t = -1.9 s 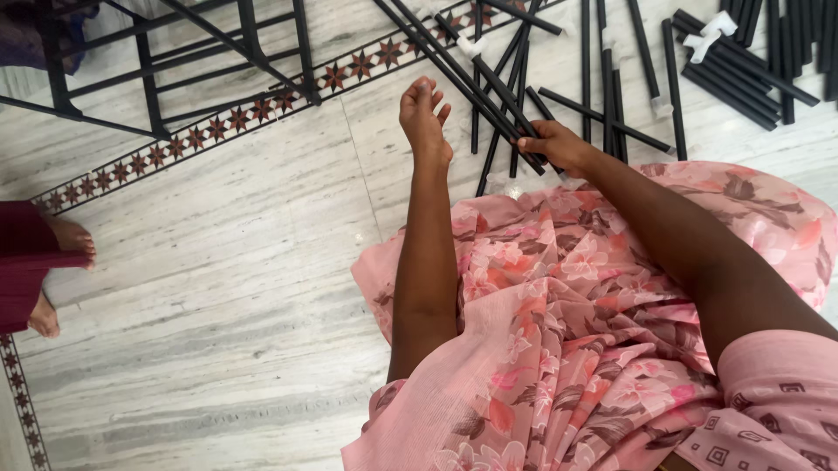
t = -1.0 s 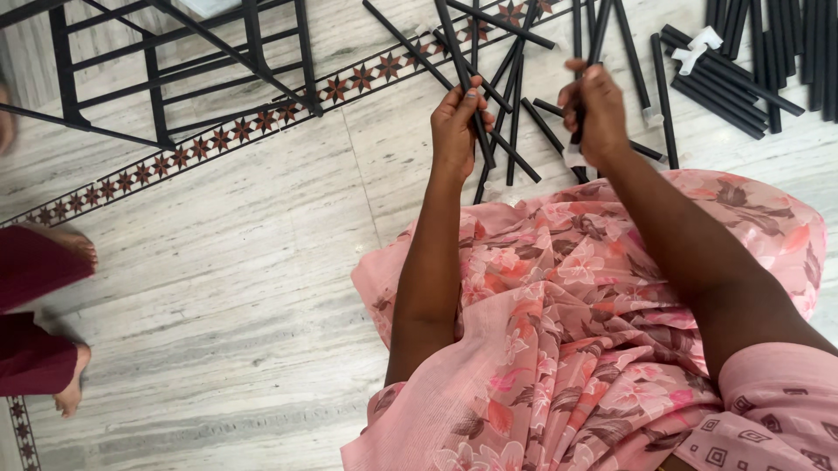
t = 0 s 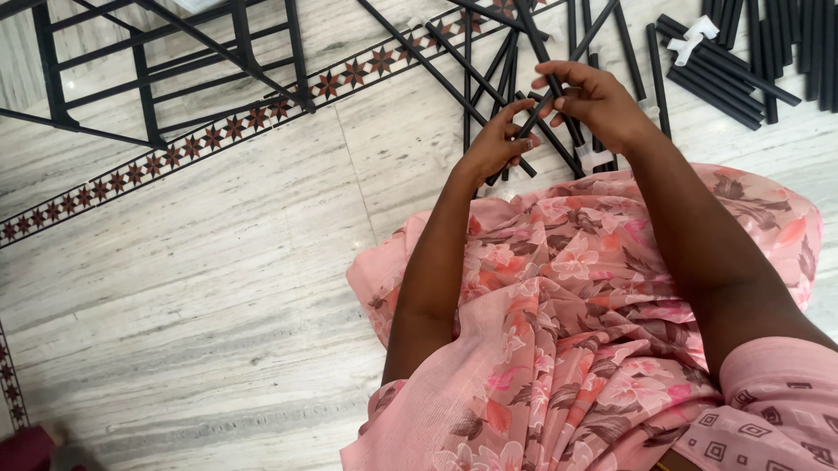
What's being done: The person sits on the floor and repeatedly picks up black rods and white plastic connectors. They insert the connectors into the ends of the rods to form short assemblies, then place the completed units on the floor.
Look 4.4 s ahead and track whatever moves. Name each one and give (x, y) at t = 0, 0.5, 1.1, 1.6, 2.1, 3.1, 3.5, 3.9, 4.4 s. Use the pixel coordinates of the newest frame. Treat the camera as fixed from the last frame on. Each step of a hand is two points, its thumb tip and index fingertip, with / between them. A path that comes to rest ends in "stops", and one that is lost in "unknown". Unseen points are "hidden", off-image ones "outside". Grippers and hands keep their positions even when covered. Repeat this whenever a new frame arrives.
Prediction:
short black rod with white connectors: (550, 79) (512, 82) (494, 109) (499, 110) (489, 98) (438, 86) (433, 82) (475, 30) (480, 13)
long black rod: (570, 63) (570, 65) (567, 59) (571, 56) (585, 57) (653, 150) (644, 150) (604, 132) (531, 114)
left hand: (538, 145)/(532, 104) (526, 121)/(531, 113) (505, 102)/(507, 127) (514, 104)/(517, 129) (504, 98)/(507, 122) (450, 74)/(456, 100) (447, 78)/(462, 105) (456, 90)/(455, 88) (468, 93)/(468, 83)
right hand: (558, 101)/(536, 69) (535, 122)/(536, 106) (543, 100)/(548, 108) (540, 96)/(532, 103) (535, 100)/(540, 97) (515, 133)/(520, 113) (473, 134)/(478, 106) (481, 47)/(481, 41) (462, 5)/(464, 4)

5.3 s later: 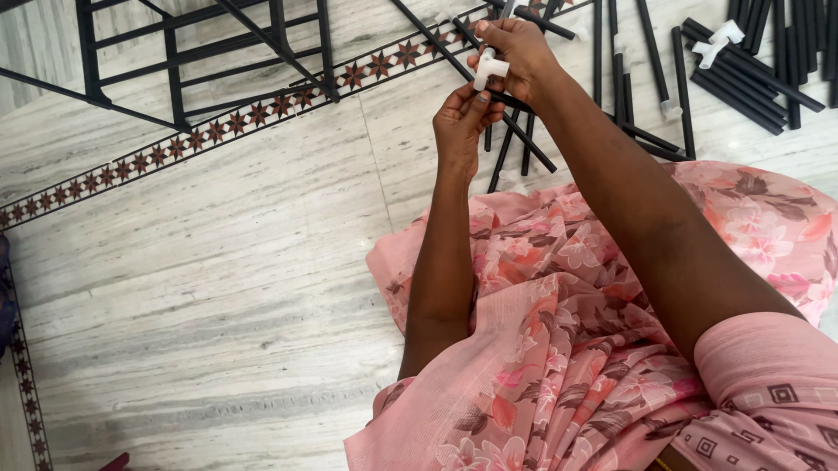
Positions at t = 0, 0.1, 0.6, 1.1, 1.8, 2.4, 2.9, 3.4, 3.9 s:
short black rod with white connectors: (501, 24) (501, 24) (484, 32) (467, 34) (465, 34) (471, 32) (480, 30) (493, 28) (492, 48)
long black rod: (615, 137) (615, 137) (614, 130) (532, 106) (525, 103) (619, 139) (607, 139) (613, 142) (623, 152)
left hand: (484, 93)/(485, 82) (484, 93)/(485, 83) (492, 94)/(491, 86) (496, 94)/(490, 79) (500, 97)/(498, 89) (499, 95)/(492, 88) (499, 96)/(494, 90) (505, 100)/(503, 82) (486, 97)/(500, 107)
right hand: (481, 20)/(478, 31) (480, 23)/(480, 35) (457, 44)/(462, 40) (448, 57)/(457, 48) (450, 50)/(456, 41) (458, 48)/(460, 40) (467, 52)/(466, 45) (472, 56)/(479, 53) (500, 96)/(491, 74)

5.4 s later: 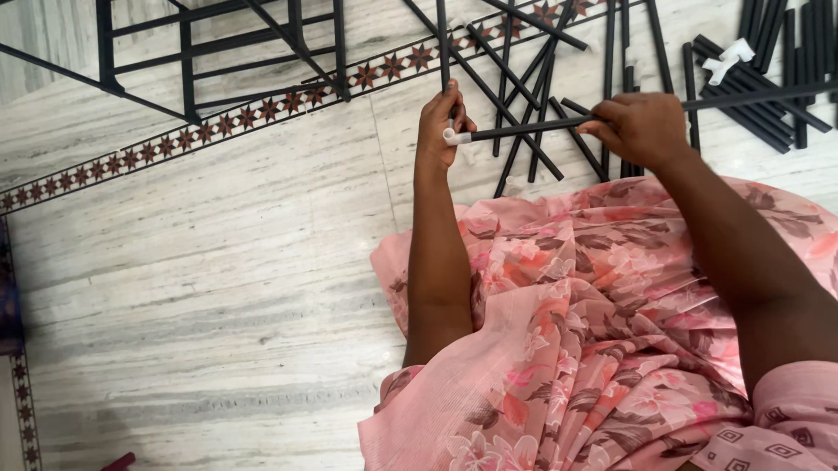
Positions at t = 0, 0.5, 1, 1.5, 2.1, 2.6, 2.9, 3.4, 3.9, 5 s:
short black rod with white connectors: (444, 55) (443, 59) (416, 51) (403, 93) (404, 107) (404, 107) (404, 107) (404, 107) (404, 107) (381, 104)
long black rod: (655, 110) (652, 128) (638, 99) (587, 139) (584, 161) (556, 176) (562, 164) (557, 152) (557, 152) (510, 167)
short black rod with white connectors: (504, 68) (504, 68) (504, 68) (504, 68) (504, 68) (504, 68) (505, 50) (599, 43) (734, 57) (730, 59)
left hand: (449, 82)/(457, 104) (448, 90)/(455, 110) (377, 103)/(421, 92) (374, 109)/(403, 120) (455, 105)/(418, 101) (558, 110)/(538, 93) (532, 92)/(527, 89) (575, 126)/(586, 110) (612, 136)/(610, 110) (619, 161)/(623, 148)
right hand: (576, 132)/(598, 119) (565, 146)/(586, 137) (601, 114)/(621, 104) (564, 151)/(568, 135) (551, 173)/(545, 160) (547, 184)/(521, 186) (548, 174)/(524, 181) (626, 61)/(609, 59) (746, 20)/(736, 10) (714, 29)/(718, 29)

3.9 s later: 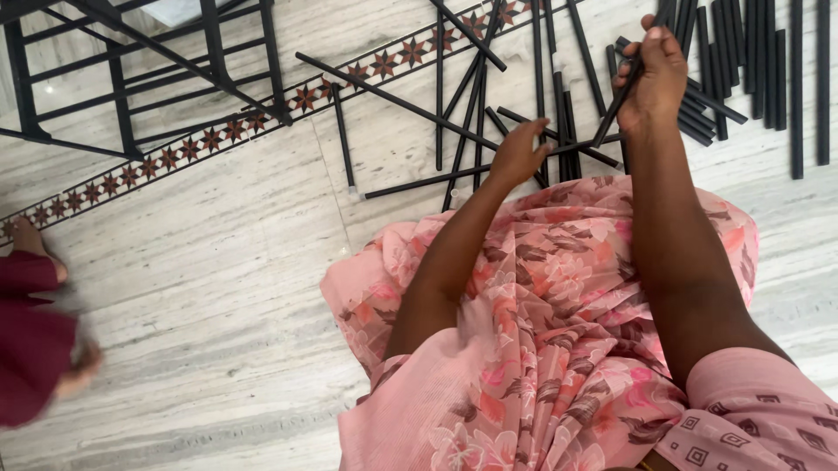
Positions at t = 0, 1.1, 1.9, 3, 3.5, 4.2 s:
short black rod with white connectors: (343, 137) (312, 140) (326, 123) (313, 122) stops
long black rod: (504, 166) (459, 182) (452, 176) (441, 151) stops
short black rod with white connectors: (628, 81) (622, 84) (595, 86) (567, 56) stops
left hand: (551, 145)/(547, 120) (562, 167)/(564, 154) (572, 166)/(568, 153) (562, 129)/(548, 92) (565, 133)/(555, 98) (559, 129)/(552, 112)
right hand: (652, 34)/(643, 25) (627, 43)/(630, 42) (605, 50)/(596, 43) (568, 78)/(556, 62) (572, 75)/(571, 60) (548, 94)/(540, 85)

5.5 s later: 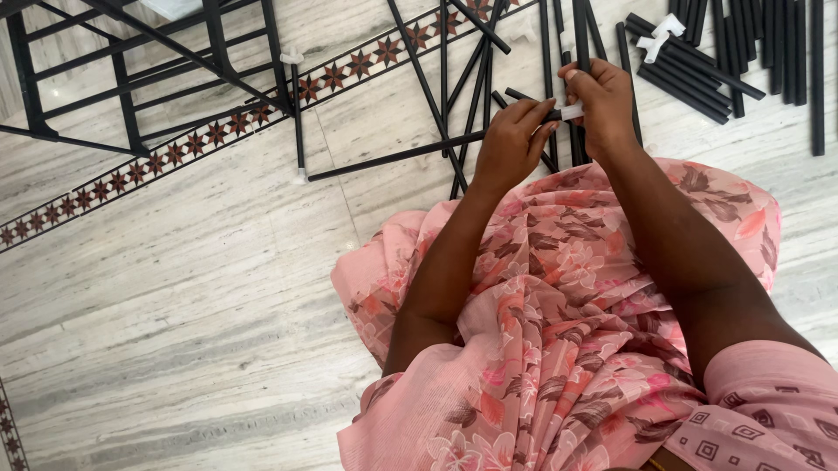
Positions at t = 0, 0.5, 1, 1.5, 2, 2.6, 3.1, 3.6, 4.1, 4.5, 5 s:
short black rod with white connectors: (297, 116) (298, 118) (299, 119) (294, 119) (294, 124) (296, 138) stops
long black rod: (436, 147) (434, 151) (434, 153) (433, 154) (431, 156) (436, 171) (433, 188) (433, 188) (433, 188) (433, 188) (437, 195)
short black rod with white connectors: (581, 46) (579, 50) (572, 57) (571, 57) (572, 51) (578, 60) (579, 79) (579, 70) (579, 83) (577, 106) (577, 106)
long black rod: (427, 92) (427, 92) (427, 92) (427, 92) (427, 92) (427, 92) (427, 96) (424, 90) (441, 66) (502, 59) (640, 64)
left hand: (558, 124)/(554, 101) (534, 123)/(520, 121) (535, 116)/(519, 125) (535, 116)/(521, 126) (542, 135)/(525, 130) (554, 150)/(542, 151) (463, 145)/(449, 146) (461, 138)/(455, 144) (482, 99)/(476, 92) (545, 127)/(538, 115) (503, 200)/(501, 182)
right hand: (571, 74)/(561, 75) (566, 81)/(561, 81) (557, 99)/(560, 91) (561, 98)/(562, 93) (556, 89)/(555, 92) (561, 99)/(568, 103) (565, 145)/(587, 145) (566, 116)/(590, 100) (567, 140)/(588, 139) (550, 93)/(544, 71) (653, 28)/(654, 24)

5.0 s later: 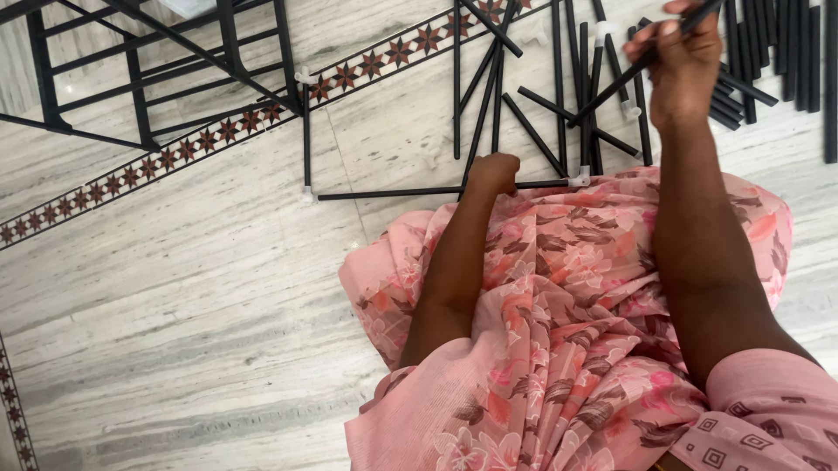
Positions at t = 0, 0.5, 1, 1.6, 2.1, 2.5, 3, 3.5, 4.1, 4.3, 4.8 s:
short black rod with white connectors: (306, 135) (313, 135) (314, 112) (333, 102) (376, 18) (358, 9) hidden hidden hidden hidden hidden
long black rod: (444, 190) (446, 179) (438, 160) (457, 158) (436, 117) (412, 103) (354, 98) (361, 95) (368, 103) (368, 103) (358, 96)
short black rod with white connectors: (592, 102) (590, 99) (601, 101) (610, 86) (612, 110) (570, 116) (471, 187) (477, 188) (476, 180) (476, 181) (464, 173)
long black rod: (655, 55) (697, 51) (683, 64) (640, 77) (668, 81) (632, 88) (609, 85) (525, 109) (561, 100) (560, 101) (549, 73)
left hand: (510, 196)/(508, 177) (519, 175)/(523, 170) (494, 162)/(503, 145) (513, 163)/(524, 149) (463, 145)/(464, 119) (451, 124)/(445, 122) (369, 155)/(358, 139) (399, 147)/(368, 130) (533, 163)/(534, 147) (533, 163)/(536, 149) (522, 156)/(530, 139)
right hand: (668, 21)/(669, 16) (721, 15)/(720, 10) (697, 33)/(693, 30) (636, 47)/(627, 65) (660, 42)/(663, 49) (646, 42)/(634, 50) (608, 74)/(594, 61) (535, 116)/(521, 107) (558, 87)/(553, 74) (558, 91)/(552, 75) (559, 102)/(562, 74)

